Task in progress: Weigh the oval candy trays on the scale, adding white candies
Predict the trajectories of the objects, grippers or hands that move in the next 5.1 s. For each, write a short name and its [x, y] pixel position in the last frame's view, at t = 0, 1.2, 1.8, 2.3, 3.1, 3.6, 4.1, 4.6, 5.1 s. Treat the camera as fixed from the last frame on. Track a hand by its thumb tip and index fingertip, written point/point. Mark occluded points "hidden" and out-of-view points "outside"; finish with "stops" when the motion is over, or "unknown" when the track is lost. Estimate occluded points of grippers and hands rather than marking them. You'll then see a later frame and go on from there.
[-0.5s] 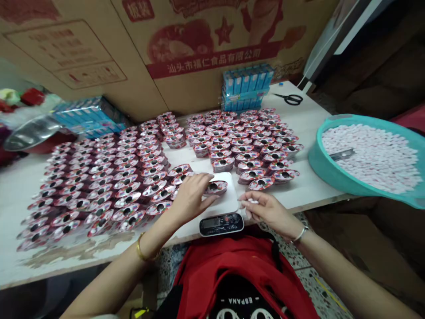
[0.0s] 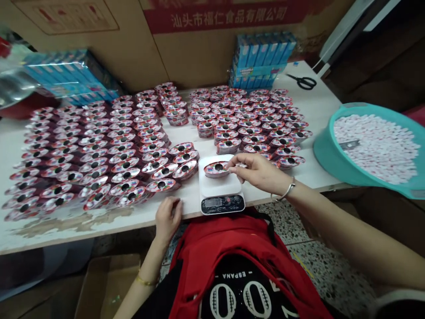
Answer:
oval candy tray: [217, 168] [217, 168] [217, 168] [217, 168] [217, 168] [217, 168] [217, 168] [217, 168] [202, 136]
right hand: [229, 169]/[229, 171] [341, 140]/[362, 143] [325, 137]/[330, 136] unknown

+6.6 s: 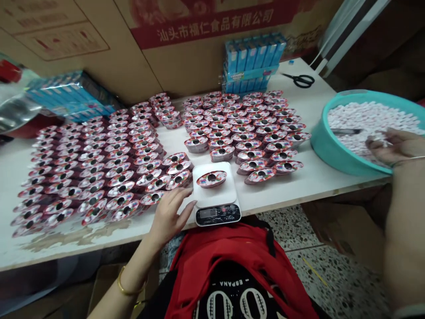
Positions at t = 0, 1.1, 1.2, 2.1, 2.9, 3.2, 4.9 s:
oval candy tray: [172, 121] [172, 121] [172, 121] [172, 121] [172, 121] [172, 121] [167, 111]
handful of white candies: [379, 139] hidden hidden [233, 168] [230, 168] [232, 172] [242, 190]
left hand: [193, 202]/[193, 191] [186, 213]/[185, 205] [186, 213]/[185, 206] [186, 213]/[186, 205] [202, 191]/[197, 175] [210, 185]/[205, 171] [169, 118]/[166, 123]
right hand: [382, 122]/[389, 137] [217, 180]/[208, 176] [217, 180]/[209, 177] [231, 159]/[230, 156] [216, 169]/[216, 166] [236, 171]/[236, 166] [240, 177]/[236, 172]

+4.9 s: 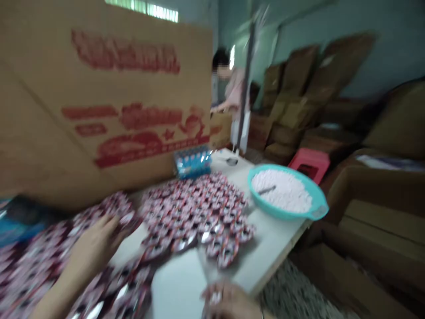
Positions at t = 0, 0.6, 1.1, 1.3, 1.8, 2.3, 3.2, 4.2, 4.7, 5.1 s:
oval candy tray: [128, 221] [182, 292] [182, 294] [182, 294] [182, 294] [182, 294] [182, 294] [140, 198] [153, 190] [156, 190]
oval candy tray: hidden [128, 223] [128, 223] [128, 223] [128, 223] [128, 223] [128, 223] hidden hidden [125, 215]
handful of white candies: [215, 298] [220, 315] [195, 281] [185, 280] [180, 282] [208, 294] [205, 302] [222, 304] [221, 309] [220, 314]
left hand: [130, 231]/[125, 237] [175, 314]/[171, 285] outside outside outside outside outside [143, 207]/[141, 196] [148, 190]/[149, 188] [126, 218]/[126, 217]
right hand: [208, 278]/[206, 270] [213, 315]/[216, 308] [183, 297]/[187, 296] [177, 295]/[179, 297] [178, 290]/[178, 291] [196, 290]/[200, 286] [193, 295]/[201, 300] [214, 291]/[217, 303] unknown

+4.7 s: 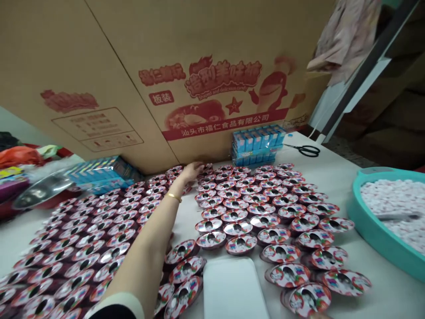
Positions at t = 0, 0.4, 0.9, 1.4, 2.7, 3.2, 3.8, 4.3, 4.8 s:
oval candy tray: hidden [181, 187] [237, 289] [238, 298] stops
left hand: [200, 166]/[201, 164] [181, 190]/[181, 189] [243, 309]/[238, 289] outside outside outside outside/[239, 305] outside outside

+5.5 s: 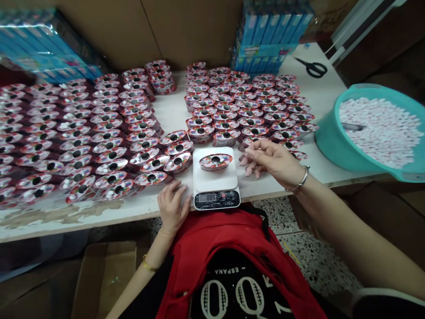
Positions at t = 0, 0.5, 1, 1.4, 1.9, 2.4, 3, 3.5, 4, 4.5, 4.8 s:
oval candy tray: [216, 161] [216, 162] [216, 162] [166, 102] [178, 110] stops
oval candy tray: [163, 85] [163, 85] [163, 85] [163, 85] [157, 79] [189, 115] [214, 161] stops
left hand: [189, 196]/[186, 187] [216, 172]/[212, 153] [212, 169]/[215, 158] [168, 107]/[163, 97] [160, 79]/[159, 75] [191, 114]/[184, 105] [199, 166]/[201, 150] [187, 189]/[191, 183] [184, 192]/[187, 189] [183, 194]/[186, 192] [182, 197]/[184, 194]
right hand: [245, 152]/[249, 154] [235, 175]/[234, 179] [235, 162]/[230, 167] [235, 171]/[228, 173] [226, 172]/[221, 179] [228, 184]/[227, 193] [222, 164]/[229, 175] [338, 109]/[336, 121] [343, 139]/[352, 142] [237, 147]/[236, 151] [218, 159]/[215, 160]

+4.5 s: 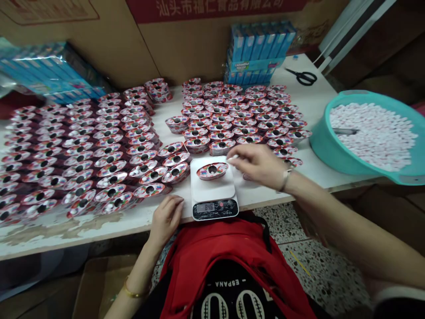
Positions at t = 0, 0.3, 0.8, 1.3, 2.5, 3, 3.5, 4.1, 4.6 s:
oval candy tray: [212, 171] [212, 171] [212, 171] [212, 171] [211, 160] [168, 110] [173, 112] stops
oval candy tray: [159, 94] [159, 94] [159, 94] [159, 94] [159, 94] [159, 94] [153, 89] [213, 172] [211, 175]
left hand: [182, 205]/[185, 202] [181, 208]/[183, 205] [182, 207]/[184, 205] [183, 207]/[183, 204] [205, 163]/[211, 148] [168, 109]/[168, 105] [156, 87]/[155, 87] [213, 178]/[218, 164] [174, 205]/[175, 200]
right hand: [231, 158]/[230, 161] [214, 169]/[212, 170] [224, 153]/[228, 156] [210, 166]/[209, 165] [244, 174]/[239, 175] [266, 177]/[262, 175] unknown

